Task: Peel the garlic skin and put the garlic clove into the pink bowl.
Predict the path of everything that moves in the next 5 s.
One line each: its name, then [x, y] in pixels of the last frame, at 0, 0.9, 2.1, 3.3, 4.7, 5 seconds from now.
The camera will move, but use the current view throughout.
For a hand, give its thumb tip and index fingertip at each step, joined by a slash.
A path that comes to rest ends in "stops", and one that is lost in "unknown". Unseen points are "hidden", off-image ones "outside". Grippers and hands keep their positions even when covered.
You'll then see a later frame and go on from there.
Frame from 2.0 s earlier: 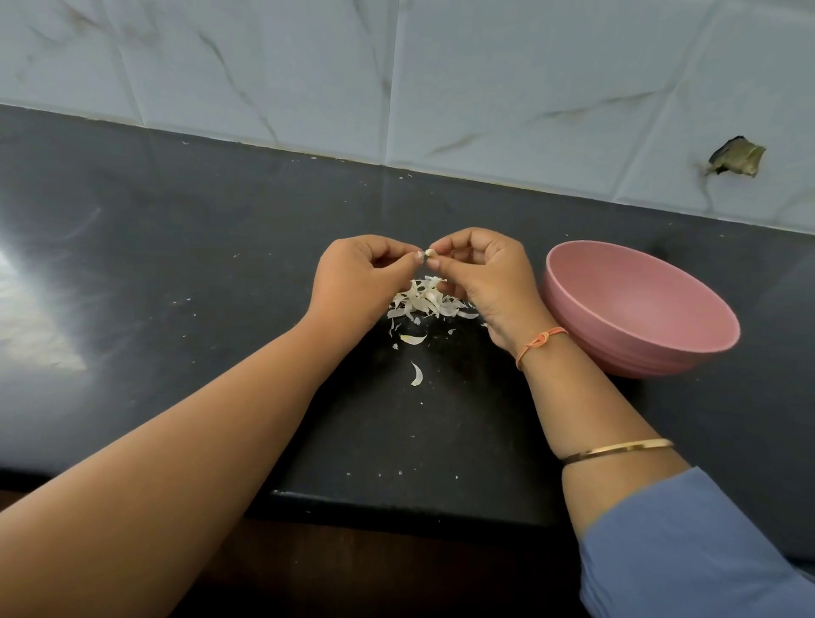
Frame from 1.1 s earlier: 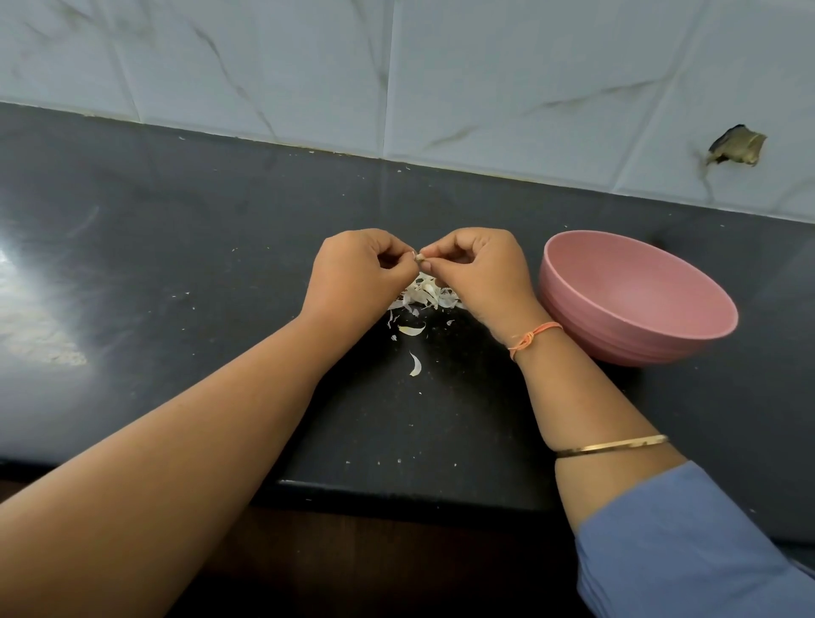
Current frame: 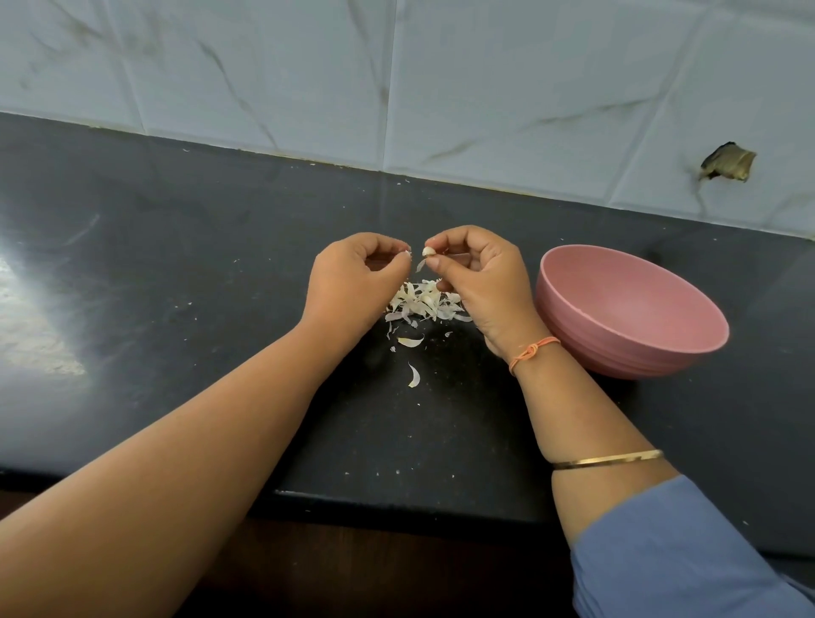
left hand: [407, 249]/[413, 247] [408, 258]/[416, 266] [415, 262]/[422, 264] [413, 241]/[407, 269] [403, 254]/[402, 258] [392, 246]/[395, 253]
right hand: [426, 258]/[426, 249] [420, 261]/[421, 251] [424, 270]/[428, 263] [436, 254]/[435, 242] [429, 254]/[422, 260] [470, 212]/[473, 205]

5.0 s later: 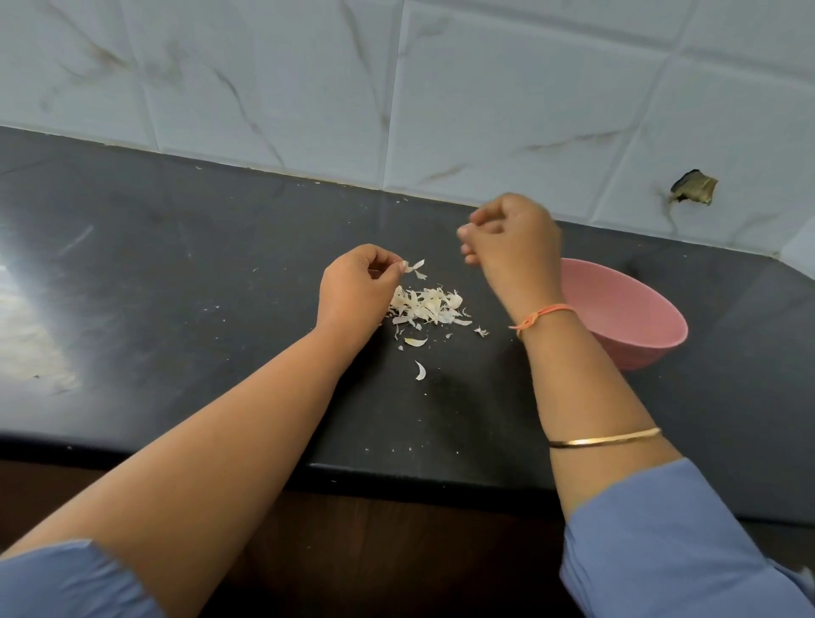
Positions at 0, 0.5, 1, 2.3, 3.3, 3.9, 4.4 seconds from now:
pile of garlic skins: [427, 307] [427, 307] [403, 300] [444, 265] [411, 315] stops
left hand: [399, 258]/[402, 264] [390, 250]/[388, 259] [374, 245]/[372, 254] [379, 258]/[390, 262] [382, 244]/[374, 245] [381, 235]/[386, 255] [364, 231]/[376, 242]
right hand: [468, 228]/[471, 223] [578, 273]/[564, 282] [387, 304]/[418, 288] [466, 258]/[451, 252] [420, 307]/[417, 304] [426, 269]/[422, 264] [427, 280]/[407, 267]

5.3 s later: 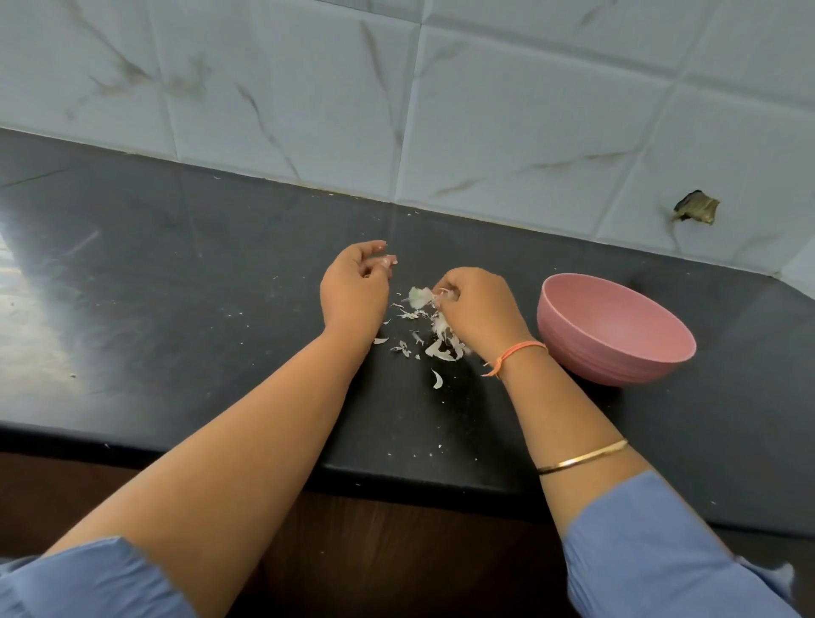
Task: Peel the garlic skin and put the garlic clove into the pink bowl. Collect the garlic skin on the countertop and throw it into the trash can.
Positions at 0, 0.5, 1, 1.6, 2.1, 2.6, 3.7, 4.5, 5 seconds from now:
pile of garlic skins: [439, 321] [440, 333] [416, 334] [421, 332] [421, 332] [421, 332] [427, 339] [419, 337] [405, 329]
left hand: [381, 258]/[385, 243] [395, 253]/[405, 269] [397, 264]/[412, 269] [394, 254]/[402, 269] [412, 262]/[406, 266] [372, 302]/[407, 264] [418, 271]/[416, 304] [374, 260]/[403, 261] [341, 260]/[376, 258]
right hand: [442, 296]/[432, 295] [445, 347]/[473, 323] [426, 372]/[418, 332] [428, 283]/[423, 286] [432, 293]/[428, 298] [462, 301]/[440, 287] [431, 301]/[412, 304] [437, 284]/[419, 273] [380, 333]/[393, 313]

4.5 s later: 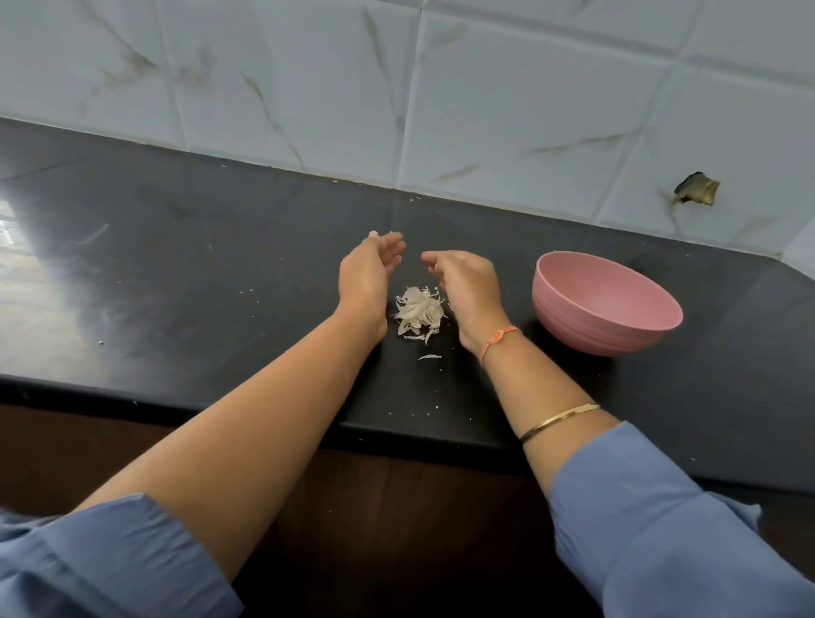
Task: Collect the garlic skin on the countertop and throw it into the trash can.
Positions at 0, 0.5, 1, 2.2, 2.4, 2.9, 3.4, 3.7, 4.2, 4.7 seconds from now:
pile of garlic skins: [419, 312] [406, 305] [427, 285] [389, 266] [390, 266] [391, 266] stops
left hand: [376, 239]/[403, 239] [344, 239]/[378, 237] [366, 237]/[395, 237] [371, 256]/[393, 238] [371, 257]/[394, 236] [371, 253]/[392, 234] [379, 251]/[402, 236] [379, 253]/[404, 239] [376, 255]/[396, 240] [378, 253]/[396, 238]
right hand: [435, 261]/[419, 251] [382, 308]/[394, 290] [426, 271]/[436, 277] [394, 226]/[391, 229] [415, 203]/[384, 232] [391, 219]/[390, 225] [379, 193]/[420, 233] [401, 219]/[408, 242] [408, 245]/[413, 237] [410, 241]/[412, 241]

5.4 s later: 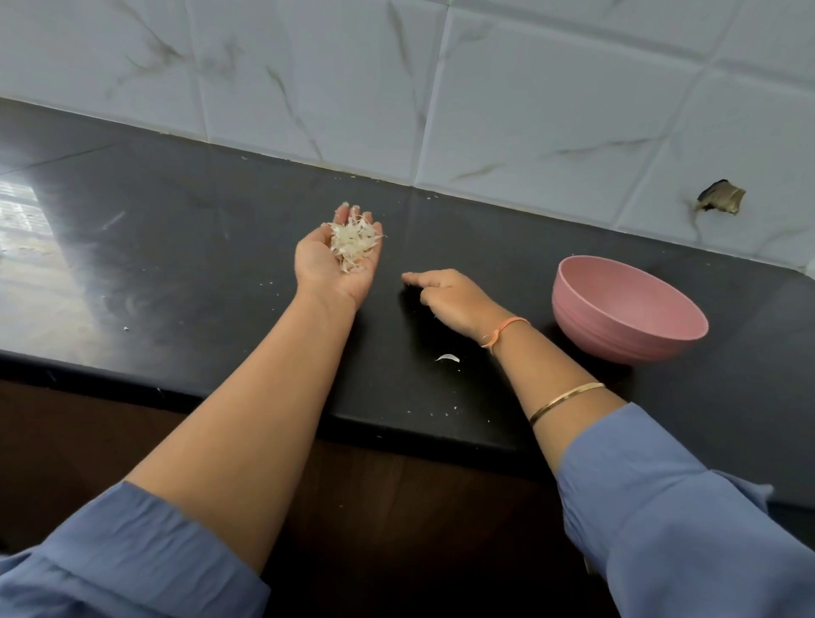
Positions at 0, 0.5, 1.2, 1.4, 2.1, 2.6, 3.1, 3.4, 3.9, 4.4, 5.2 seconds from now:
pile of garlic skins: [353, 240] [323, 251] [363, 285] [375, 297] [439, 466] [440, 520] [437, 508] [435, 502] stops
left hand: [341, 225]/[357, 203] [305, 237]/[318, 213] [353, 268]/[370, 244] [364, 282]/[385, 259] [447, 425]/[487, 427] [457, 499]/[492, 508] [453, 489]/[493, 495] [450, 484]/[492, 491] [443, 477]/[489, 488] [443, 472]/[488, 486] [443, 481]/[490, 493]
right hand: [428, 296]/[403, 278] [374, 276]/[356, 268] [451, 278]/[430, 280] [446, 288]/[421, 294] [425, 285]/[406, 296] [456, 267]/[437, 276] [433, 309]/[413, 326] [428, 345]/[407, 374] [424, 397]/[415, 445] [428, 375]/[420, 417] [475, 280]/[446, 274]

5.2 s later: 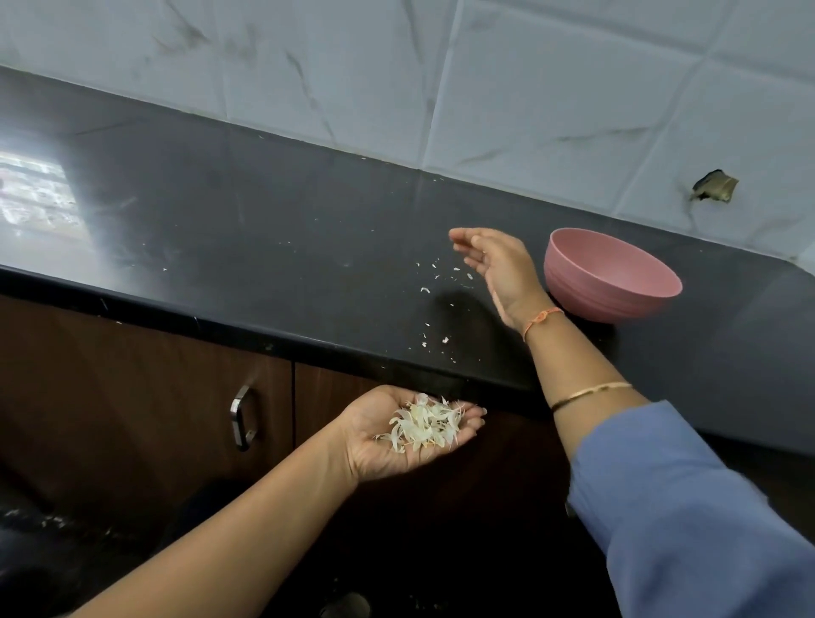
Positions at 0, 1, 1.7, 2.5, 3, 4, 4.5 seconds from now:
right hand: [473, 243]/[447, 236] [441, 245]/[417, 251] [447, 276]/[422, 293] [445, 285]/[428, 302] [425, 248]/[406, 251] [454, 243]/[442, 243] [416, 297]/[387, 313]

